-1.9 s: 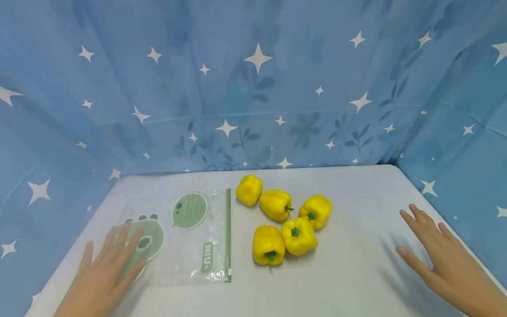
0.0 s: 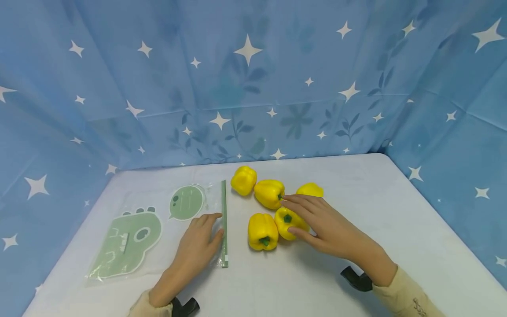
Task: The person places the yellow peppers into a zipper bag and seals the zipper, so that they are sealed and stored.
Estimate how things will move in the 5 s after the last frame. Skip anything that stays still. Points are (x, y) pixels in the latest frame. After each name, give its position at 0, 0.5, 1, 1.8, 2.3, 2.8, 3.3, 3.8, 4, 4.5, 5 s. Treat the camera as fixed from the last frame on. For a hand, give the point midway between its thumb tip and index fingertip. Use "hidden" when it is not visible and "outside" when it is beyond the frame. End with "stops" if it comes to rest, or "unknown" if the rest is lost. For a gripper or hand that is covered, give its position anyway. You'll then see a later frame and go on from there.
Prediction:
yellow bell pepper: (263, 232) (263, 232) (260, 232) (260, 233) (254, 235) (244, 240) (236, 243) (228, 243) (226, 243) (220, 224) (218, 223)
left hand: (226, 223) (226, 226) (219, 228) (217, 234) (218, 235) (216, 234) (213, 234) (206, 237) (207, 238) (208, 240) (206, 236)
right hand: (288, 218) (267, 223) (261, 229) (259, 234) (251, 237) (240, 239) (232, 244) (225, 238) (225, 237) (221, 218) (223, 218)

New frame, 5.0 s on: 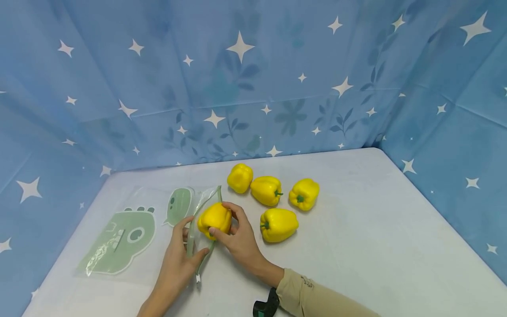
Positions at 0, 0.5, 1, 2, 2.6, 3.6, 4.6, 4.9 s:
clear zipper bag with green dinosaur print: (158, 230) (157, 231) (156, 231) (153, 231) (153, 232) (148, 236) (148, 234) (148, 232)
yellow bell pepper: (215, 221) (212, 224) (203, 227) (197, 229) (193, 228) (181, 226) stops
left hand: (203, 234) (199, 230) (192, 226) (195, 229) stops
right hand: (219, 216) (215, 220) (219, 224) (211, 231) (209, 231) (207, 237) (222, 233) (235, 228)

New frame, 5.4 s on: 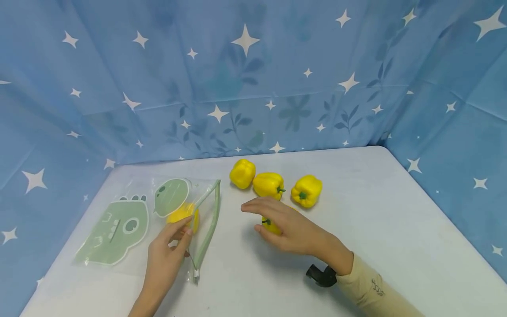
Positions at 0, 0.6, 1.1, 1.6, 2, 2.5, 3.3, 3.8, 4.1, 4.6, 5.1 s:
clear zipper bag with green dinosaur print: (152, 224) (152, 224) (152, 224) (152, 227) (150, 227) (153, 227) (168, 227) stops
yellow bell pepper: (275, 224) (275, 224) (279, 223) (277, 222) (267, 225) (239, 222) (229, 231) (227, 227) (217, 217) (212, 222) (212, 222)
left hand: (195, 226) (195, 228) (195, 227) (197, 228) (201, 229) (205, 229) (218, 236) (220, 234) (221, 235) (219, 237) (213, 233)
right hand: (252, 219) (274, 220) (279, 219) (281, 221) (270, 223) (245, 217) (233, 231) (230, 227) (225, 223) (223, 231) (223, 227)

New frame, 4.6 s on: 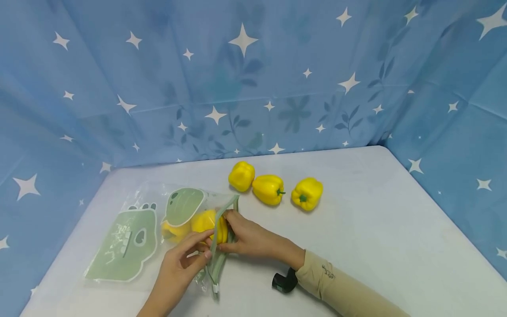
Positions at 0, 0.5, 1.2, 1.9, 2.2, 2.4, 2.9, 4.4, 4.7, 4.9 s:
yellow bell pepper: (211, 227) (210, 228) (205, 225) (200, 212) (200, 220) stops
left hand: (217, 243) (211, 238) (209, 238) (205, 234) (204, 233) (205, 234) (206, 238) (209, 242) stops
right hand: (222, 236) (222, 232) (220, 245) (222, 237) (229, 231) (235, 222) (255, 189) (267, 189) stops

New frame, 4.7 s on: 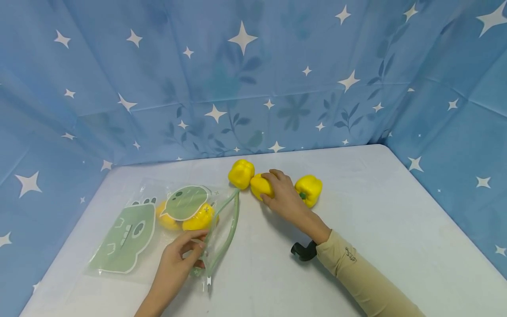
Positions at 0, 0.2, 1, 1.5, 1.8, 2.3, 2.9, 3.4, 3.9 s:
yellow bell pepper: (263, 188) (263, 188) (259, 195) (256, 207) (250, 218) (233, 230) (230, 227) (230, 226) (225, 237)
right hand: (265, 187) (266, 186) (260, 193) (257, 202) (252, 211) (236, 224) (233, 215) (233, 215) (227, 230)

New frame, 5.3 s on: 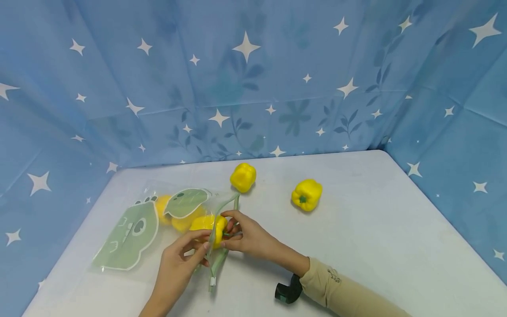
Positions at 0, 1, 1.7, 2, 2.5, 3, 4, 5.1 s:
yellow bell pepper: (209, 231) (211, 232) (207, 228) (205, 226) (203, 223) (200, 218) stops
left hand: (215, 239) (214, 239) (217, 240) (213, 237) (204, 231) stops
right hand: (224, 231) (227, 231) (223, 230) (221, 228) (218, 224) (214, 219) (229, 209) (255, 171)

